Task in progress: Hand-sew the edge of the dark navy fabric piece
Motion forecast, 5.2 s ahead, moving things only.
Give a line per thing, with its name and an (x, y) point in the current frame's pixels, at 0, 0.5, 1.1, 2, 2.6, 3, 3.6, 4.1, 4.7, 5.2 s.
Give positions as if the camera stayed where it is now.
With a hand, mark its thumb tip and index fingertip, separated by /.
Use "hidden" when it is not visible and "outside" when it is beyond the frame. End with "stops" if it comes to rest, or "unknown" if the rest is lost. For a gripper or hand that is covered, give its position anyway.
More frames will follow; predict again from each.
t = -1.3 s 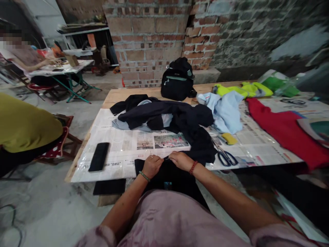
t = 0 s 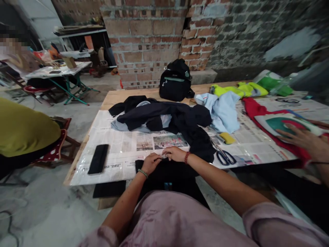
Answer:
dark navy fabric piece: (175, 170) (174, 170) (183, 162) (183, 166) (183, 165) (183, 165) (182, 163) (181, 163) (172, 167) (174, 174)
sewing needle with thread: (161, 156) (162, 156) (164, 159) (163, 156) hidden hidden hidden hidden (169, 149) (173, 144)
right hand: (166, 155)/(162, 156) (162, 155)/(162, 155) (168, 162)/(166, 161) (166, 158)/(164, 158) (164, 155)/(162, 157) (163, 155)/(160, 155) (164, 152)/(161, 154) (163, 151)/(161, 152) (169, 142)/(170, 144) (160, 156)/(157, 157)

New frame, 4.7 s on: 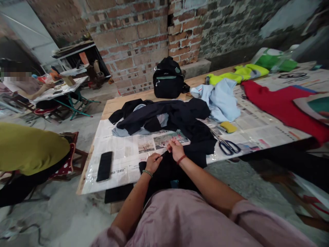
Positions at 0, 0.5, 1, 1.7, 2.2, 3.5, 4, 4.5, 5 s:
dark navy fabric piece: (174, 166) (175, 173) (175, 164) (177, 174) (176, 173) (181, 163) (174, 168) stops
sewing needle with thread: (168, 148) (170, 143) (174, 138) (164, 158) (162, 159) (160, 158) (163, 147) (158, 155) (161, 152)
right hand: (167, 142)/(168, 144) (158, 157)/(156, 158) (177, 141)/(172, 140) (169, 160)/(167, 160) (166, 161)/(164, 162) (162, 159)/(162, 159) (165, 148)/(162, 146) (160, 156)/(160, 157) (161, 151)/(161, 153)

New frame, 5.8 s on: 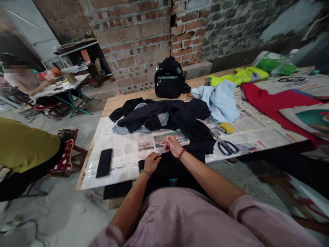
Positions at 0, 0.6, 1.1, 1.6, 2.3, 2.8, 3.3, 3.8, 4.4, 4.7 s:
sewing needle with thread: (163, 144) (170, 139) (174, 136) (180, 141) (171, 140) (163, 153) (163, 153) (160, 155) (159, 155) (159, 149)
right hand: (166, 139)/(165, 140) (174, 142)/(170, 142) (176, 136)/(173, 136) (182, 140)/(180, 140) (173, 141)/(170, 142) (166, 154)/(164, 156) (165, 156)/(166, 157) (165, 157)/(165, 160) (164, 156)/(162, 159) (160, 153)/(158, 151)

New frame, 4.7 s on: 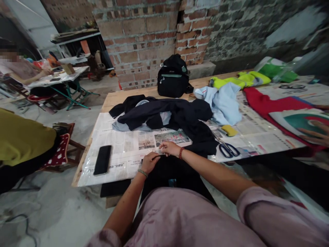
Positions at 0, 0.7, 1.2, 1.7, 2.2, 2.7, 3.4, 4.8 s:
dark navy fabric piece: (174, 167) (174, 167) (175, 167) (183, 162) (182, 164) (182, 162) (182, 161) (176, 167)
right hand: (162, 152)/(159, 150) (162, 151)/(164, 153) (164, 146)/(162, 148) (163, 159)/(162, 159) (162, 155)/(160, 156) (161, 154)/(159, 154) (161, 153)/(159, 153) (169, 153)/(164, 155)

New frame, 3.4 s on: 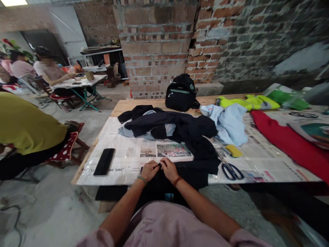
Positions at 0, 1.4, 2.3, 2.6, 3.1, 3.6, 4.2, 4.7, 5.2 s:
dark navy fabric piece: (182, 174) (175, 180) (174, 177) (172, 178) (178, 174) (180, 175) (178, 175) (172, 180) (171, 181)
sewing needle with thread: hidden (165, 159) (177, 161) (176, 160) (162, 171) (160, 167) (157, 167) (165, 154) (158, 165)
right hand: (161, 162)/(160, 163) (169, 164)/(164, 166) (179, 159)/(177, 158) (178, 159)/(176, 158) (165, 173)/(162, 174) (163, 171)/(162, 171) (160, 169)/(159, 169) (166, 158)/(162, 156) (160, 167)/(159, 167)

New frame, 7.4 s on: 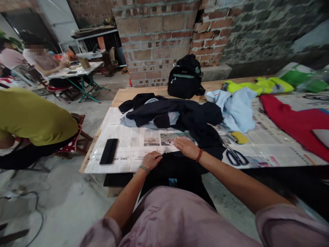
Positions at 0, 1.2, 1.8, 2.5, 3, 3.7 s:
sewing needle with thread: (174, 141) (190, 140) (162, 139) (154, 138) (156, 135) (167, 140)
left hand: (162, 157)/(163, 157) (156, 160)/(157, 160) stops
right hand: (178, 146)/(173, 146) (193, 141)/(191, 140) (163, 138)/(164, 140) (156, 142)/(156, 141) (153, 135)/(154, 135) (169, 140)/(168, 141)

